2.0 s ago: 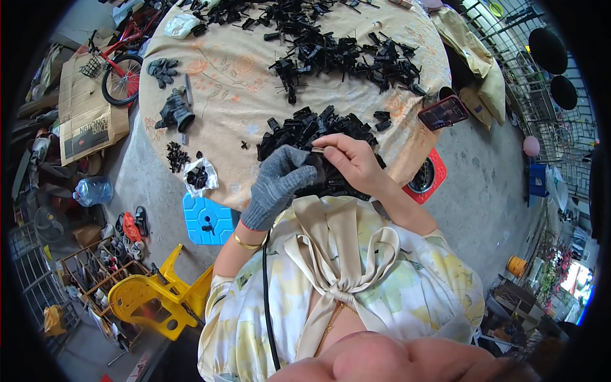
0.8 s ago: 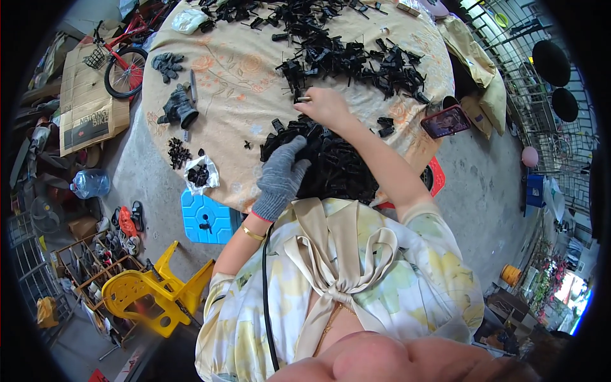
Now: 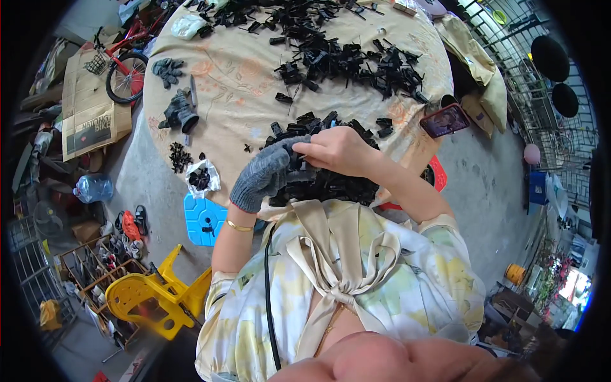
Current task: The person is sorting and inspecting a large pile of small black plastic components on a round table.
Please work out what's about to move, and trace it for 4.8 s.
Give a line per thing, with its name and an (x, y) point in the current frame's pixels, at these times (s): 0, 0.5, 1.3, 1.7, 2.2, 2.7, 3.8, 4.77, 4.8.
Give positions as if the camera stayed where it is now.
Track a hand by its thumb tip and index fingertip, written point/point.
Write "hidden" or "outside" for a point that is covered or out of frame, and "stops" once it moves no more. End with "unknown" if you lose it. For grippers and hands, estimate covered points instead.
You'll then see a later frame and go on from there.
small metal trimming blade: (307, 156) (316, 155) (310, 161) (307, 161) (317, 152) (327, 163) (317, 91) (313, 160) (314, 158)
black plastic component: (297, 157) (303, 150) (297, 159) (293, 165) (304, 159) (317, 172) hidden hidden hidden
black plastic component: (284, 97) (284, 97) (284, 97) (284, 97) (284, 97) (284, 97) (284, 97) (308, 158) (304, 156)
left hand: (290, 157)/(304, 141) (298, 164)/(298, 141) (309, 171)/(299, 144) (305, 171)/(296, 152) (311, 173)/(293, 133) (313, 180)/(313, 174) (305, 165)/(305, 146) (299, 163)/(312, 146) (301, 164)/(311, 145)
right hand: (309, 160)/(295, 149) (322, 159)/(312, 144) (314, 159)/(308, 160) (308, 161)/(302, 162) (312, 163)/(313, 153) (320, 170)/(315, 164) (311, 99)/(315, 94) (321, 164)/(309, 151) (320, 161)/(309, 146)

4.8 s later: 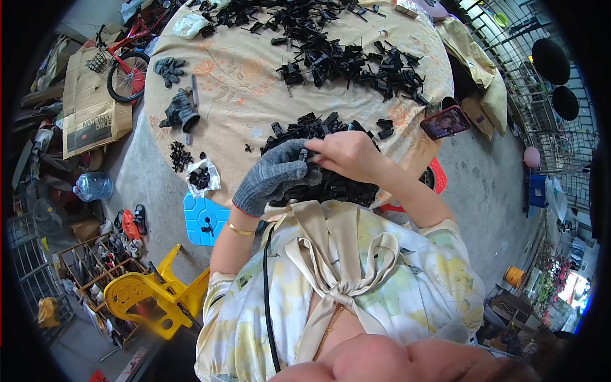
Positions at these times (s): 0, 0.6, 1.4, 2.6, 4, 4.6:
small metal trimming blade: (314, 158) (303, 158) (316, 171) (307, 165) (324, 146) (319, 153)
black plastic component: (305, 156) (292, 157) (310, 167) (297, 166) hidden hidden
left hand: (301, 163)/(311, 145) (303, 164)/(294, 146) (288, 162)/(297, 139) (307, 172)/(303, 151) (296, 163)/(284, 131) (312, 164)/(300, 134)
right hand: (320, 161)/(310, 145) (310, 160)/(307, 158) (317, 172)/(316, 167) (310, 166)/(303, 167) (318, 154)/(320, 154) (319, 153)/(314, 158)

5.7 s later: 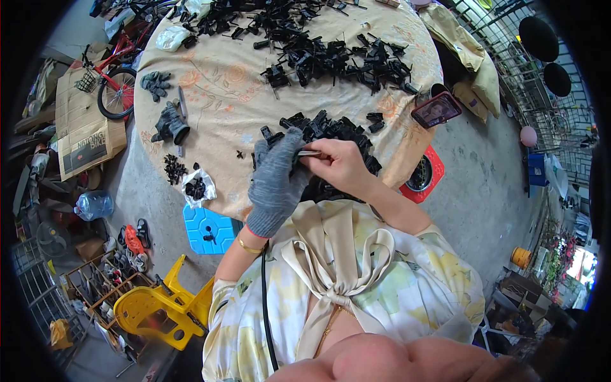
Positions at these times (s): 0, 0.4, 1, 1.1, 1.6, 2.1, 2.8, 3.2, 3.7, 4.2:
small metal trimming blade: (309, 153) (324, 154) (308, 160) (309, 161) (344, 136) hidden hidden hidden hidden hidden
black plastic component: (297, 159) (317, 168) (297, 161) (297, 163) hidden hidden hidden hidden hidden hidden
heap of black plastic parts with stems: (360, 63) (360, 63) (360, 63) (360, 63) (360, 63) (361, 65) (322, 62) stops
left hand: (299, 166)/(291, 134) (307, 177)/(310, 171) (306, 167)/(301, 146) (305, 169)/(301, 151) (302, 161)/(301, 142) (288, 164)/(289, 150) (291, 168)/(292, 155) (290, 173)/(291, 158) (275, 165)/(271, 146) (259, 127)/(252, 114)
right hand: (306, 161)/(306, 149) (319, 163)/(311, 155) (314, 160)/(314, 160) (314, 161)/(313, 161) (333, 138)/(345, 139) (397, 64)/(391, 74) (336, 61)/(331, 64) (392, 34)/(382, 43) (366, 52)/(368, 53) (340, 75)/(341, 71)

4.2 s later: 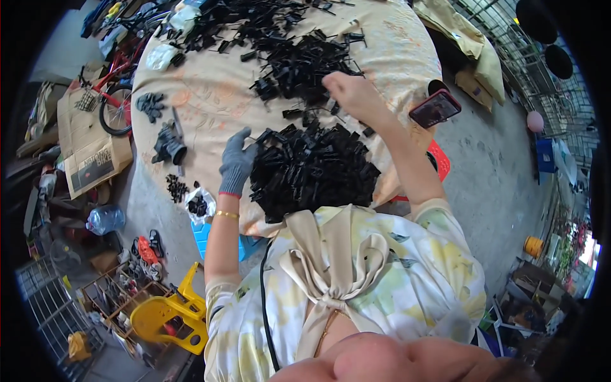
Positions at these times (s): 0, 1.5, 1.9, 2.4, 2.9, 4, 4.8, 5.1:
small metal trimming blade: hidden (311, 181) (317, 180) (311, 184) (311, 187) (329, 186) (317, 184) (318, 183)
black plastic component: hidden (304, 183) (304, 181) (302, 181) (298, 191) (318, 195) (302, 193) hidden
left hand: (253, 143)/(245, 131) (315, 198)/(304, 160) (311, 199)/(303, 165) (312, 192)/(303, 164) (307, 195)/(302, 180) (313, 204)/(314, 198) (312, 193)/(307, 178) (309, 183)/(304, 161)
right hand: (325, 85)/(327, 80) (307, 188)/(310, 184) (310, 192)/(312, 185) (318, 184)/(313, 185) (313, 188)/(307, 190) (323, 194)/(318, 185) (317, 187)/(315, 190) (329, 149)/(335, 144)

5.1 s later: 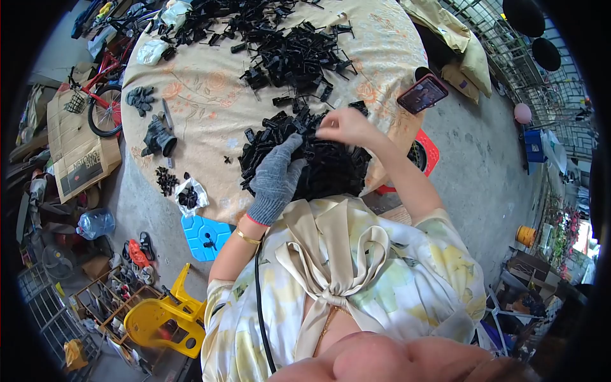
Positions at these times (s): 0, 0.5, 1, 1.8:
black plastic component: (326, 93) (322, 100) (304, 147) (294, 156)
left hand: (303, 164)/(298, 142) (283, 151)/(272, 127) (299, 152)/(292, 122) (307, 166)/(300, 142)
right hand: (321, 132)/(327, 129) (328, 116)/(327, 112) (318, 159)/(314, 150) (310, 159)/(306, 160)

